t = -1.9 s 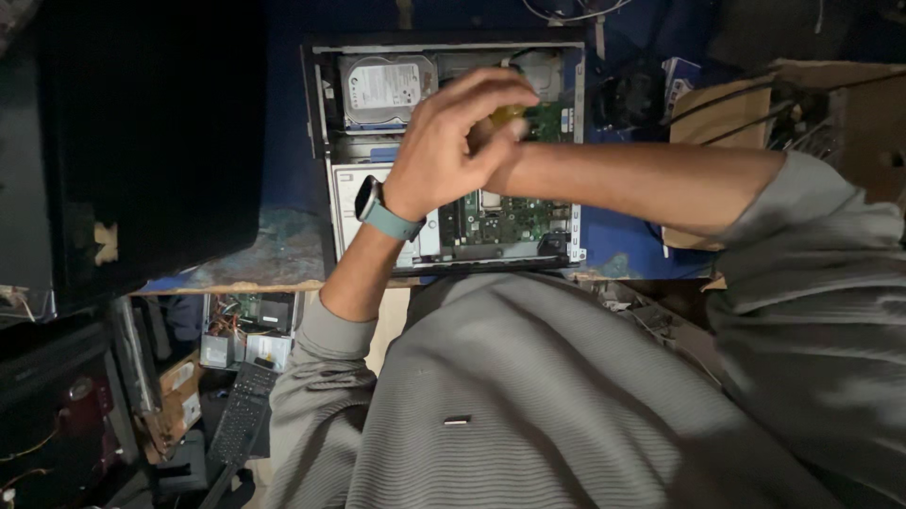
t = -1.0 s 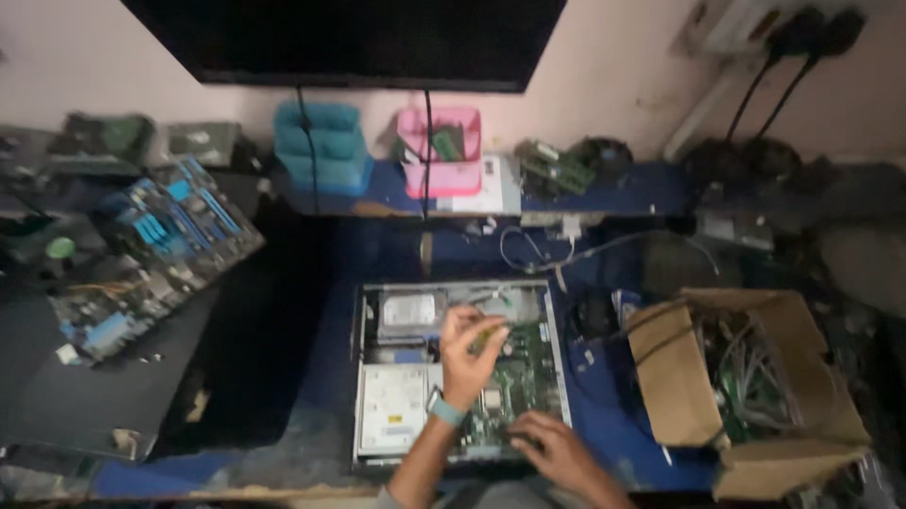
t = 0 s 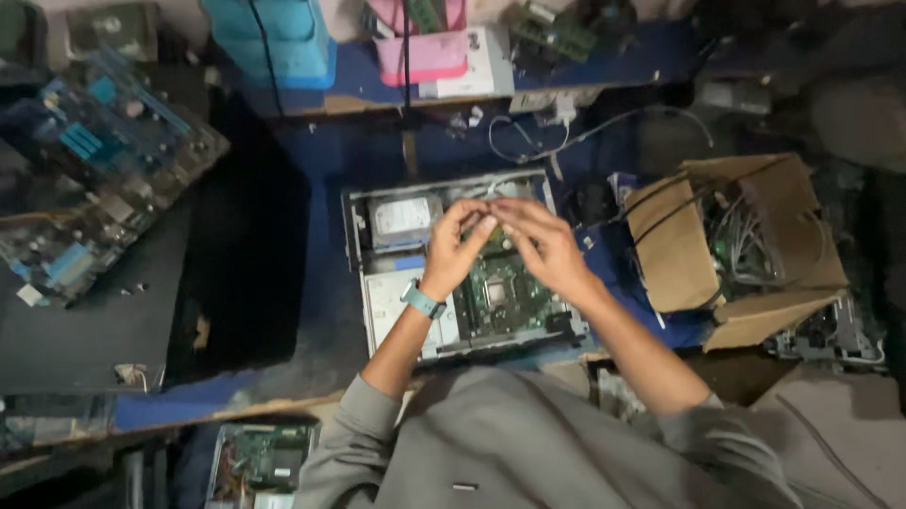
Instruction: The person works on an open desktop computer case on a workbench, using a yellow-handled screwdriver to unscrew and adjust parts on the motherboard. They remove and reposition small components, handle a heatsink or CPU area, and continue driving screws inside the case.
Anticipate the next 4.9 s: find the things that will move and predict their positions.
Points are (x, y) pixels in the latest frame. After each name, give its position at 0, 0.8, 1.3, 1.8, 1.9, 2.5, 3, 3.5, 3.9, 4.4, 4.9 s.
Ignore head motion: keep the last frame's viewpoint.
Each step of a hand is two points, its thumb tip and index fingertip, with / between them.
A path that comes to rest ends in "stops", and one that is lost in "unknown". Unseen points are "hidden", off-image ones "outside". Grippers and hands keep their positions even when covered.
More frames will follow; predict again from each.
yellow-handled screwdriver: (490, 226) (494, 238) (488, 229) (486, 227) (486, 227) (507, 223) (490, 232) (500, 244) (510, 256) (526, 274) (397, 280)
left hand: (493, 218)/(492, 207) (499, 247)/(488, 225) (497, 237)/(485, 214) (491, 242)/(485, 222) (488, 248)/(489, 227) (510, 248)/(507, 230) (511, 250)/(506, 237) (505, 256)/(506, 243) (509, 258)/(509, 244) (499, 287)/(503, 260) (417, 316)/(432, 313)
right hand: (508, 228)/(495, 204) (508, 242)/(495, 223) (498, 232)/(487, 213) (500, 229)/(483, 206) (495, 238)/(479, 211) (490, 230)/(499, 215) (464, 239)/(492, 248) (470, 211)/(493, 240) (469, 218)/(496, 243) (535, 266)/(548, 282) (714, 482)/(689, 452)

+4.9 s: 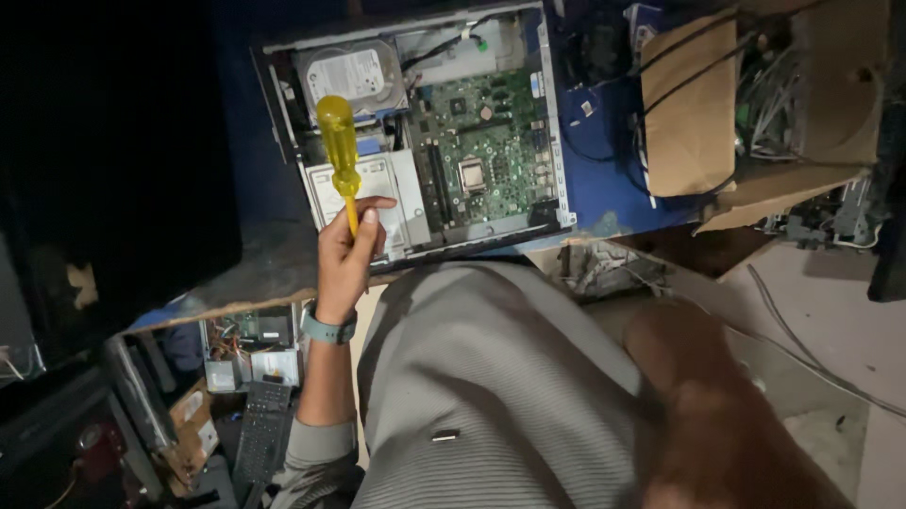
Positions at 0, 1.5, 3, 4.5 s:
yellow-handled screwdriver: (343, 167) (390, 141) (552, 261) (543, 261)
left hand: (374, 213)/(392, 206) (391, 207)/(399, 196) (364, 194)/(372, 186) (374, 194)/(383, 185)
right hand: outside (517, 182)/(517, 167) (556, 263)/(562, 280) (543, 264)/(550, 277)

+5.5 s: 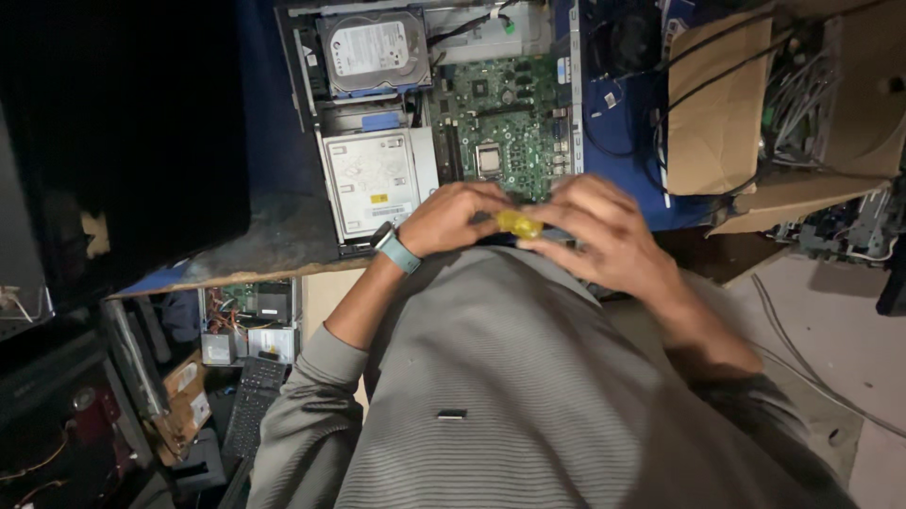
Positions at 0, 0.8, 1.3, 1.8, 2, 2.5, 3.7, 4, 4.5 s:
yellow-handled screwdriver: (515, 223) hidden hidden hidden hidden hidden (494, 221) (478, 218) (497, 233)
left hand: (498, 225)/(511, 213) (523, 256)/(541, 225) (530, 230)/(530, 173) (512, 218)/(527, 170) (527, 214)/(519, 160) (520, 203)/(524, 155) (516, 224)/(518, 204) (515, 213)/(480, 215) (530, 229)/(493, 227)
right hand: (524, 239)/(529, 208) (482, 258)/(473, 230) (432, 220)/(454, 114) (462, 285)/(417, 220) (447, 205)/(480, 116) (453, 244)/(451, 183) (489, 241)/(496, 208) (549, 157)/(575, 147) (543, 181)/(563, 140)

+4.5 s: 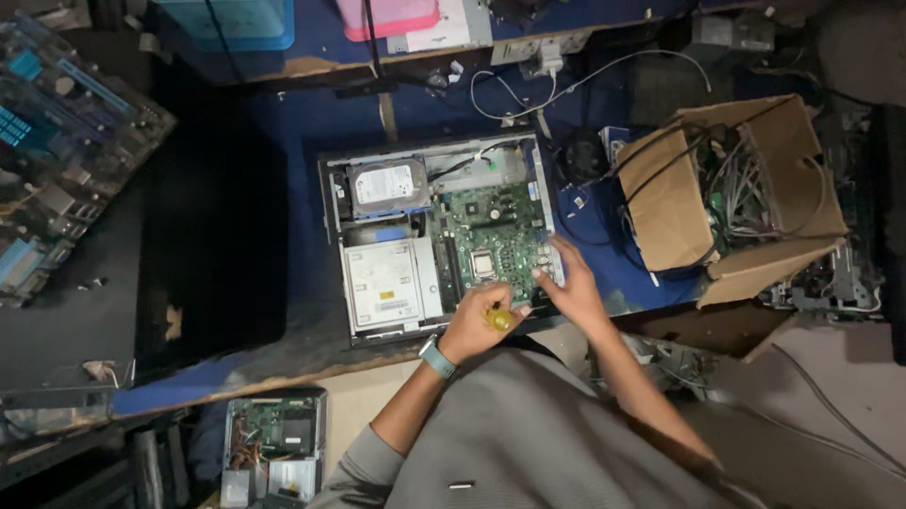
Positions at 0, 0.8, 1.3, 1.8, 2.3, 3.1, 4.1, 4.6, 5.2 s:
yellow-handled screwdriver: (498, 318) (512, 324) (511, 306) (486, 316) (516, 330) (466, 325) (474, 323) (473, 315) (582, 180)
left hand: (527, 311)/(494, 312) (533, 331)/(539, 304) (521, 317)/(514, 304) (501, 315)/(504, 292) (509, 330)/(503, 311) (480, 329)/(478, 308) (490, 330)/(484, 311) (487, 331)/(483, 306) (483, 299)/(477, 271)
right hand: (534, 272)/(546, 237) (515, 352)/(502, 318) (502, 321)/(516, 286) (481, 332)/(477, 318) (505, 351)/(533, 336) (466, 331)/(495, 347) (453, 377)/(489, 372) (463, 344)/(490, 356) (665, 138)/(651, 196)

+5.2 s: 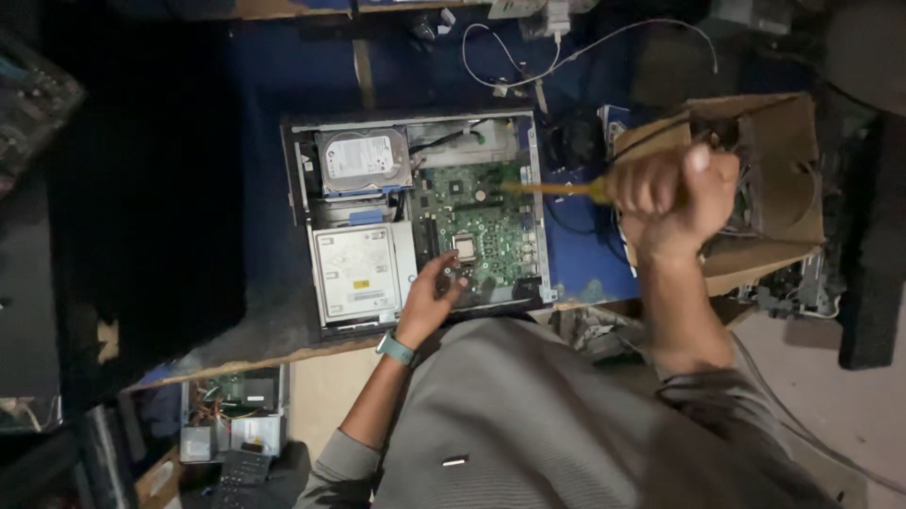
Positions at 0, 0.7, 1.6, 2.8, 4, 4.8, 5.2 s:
yellow-handled screwdriver: (595, 189) (542, 155) (525, 147) (504, 134) (536, 160) (521, 171) (524, 166)
left hand: (462, 283)/(456, 253) (445, 264)/(447, 246) (442, 260)/(445, 250) (487, 195)/(480, 164) (551, 171)/(551, 143) (548, 181)/(554, 168) (551, 179)/(552, 148)
right hand: (698, 160)/(666, 215) (546, 108)/(562, 159) (523, 108)/(533, 157) (513, 129)/(486, 133) (534, 179)/(541, 157) (548, 180)/(509, 157) (532, 185)/(532, 160)

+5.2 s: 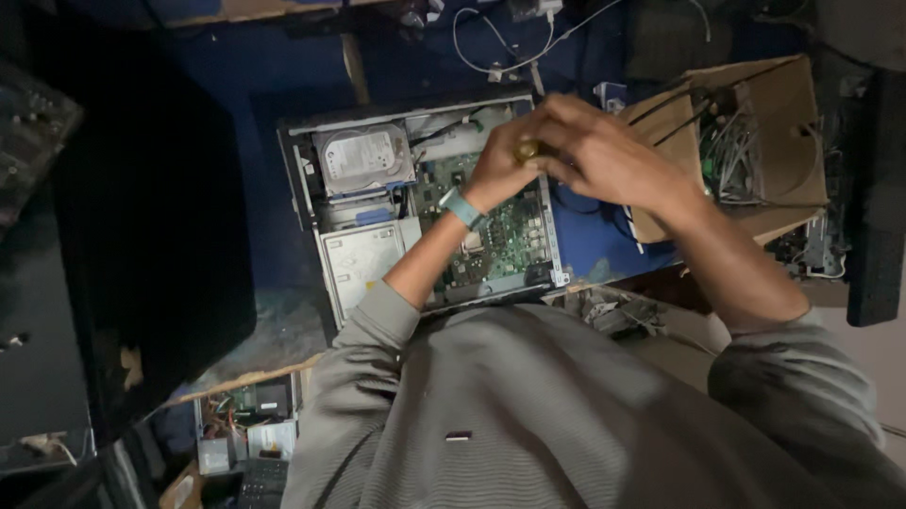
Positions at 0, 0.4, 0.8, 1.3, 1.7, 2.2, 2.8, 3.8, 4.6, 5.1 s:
yellow-handled screwdriver: (527, 150) (540, 149) (533, 156) (543, 154) (538, 147) (549, 154) (533, 143) (544, 154) (536, 151) (530, 143)
left hand: (554, 161)/(553, 129) (555, 169)/(554, 145) (561, 180)/(577, 139) (572, 162)/(560, 150) (566, 157)/(572, 132) (570, 163)/(568, 135) (556, 167)/(548, 142) (564, 159)/(560, 147) (567, 157)/(564, 137) (553, 159)/(549, 114)
right hand: (538, 168)/(535, 143) (526, 170)/(535, 120) (549, 173)/(524, 149) (528, 170)/(541, 133) (539, 168)/(523, 131) (523, 176)/(525, 142) (526, 161)/(546, 129) (518, 162)/(545, 137) (514, 166)/(529, 149) (515, 108)/(536, 141)

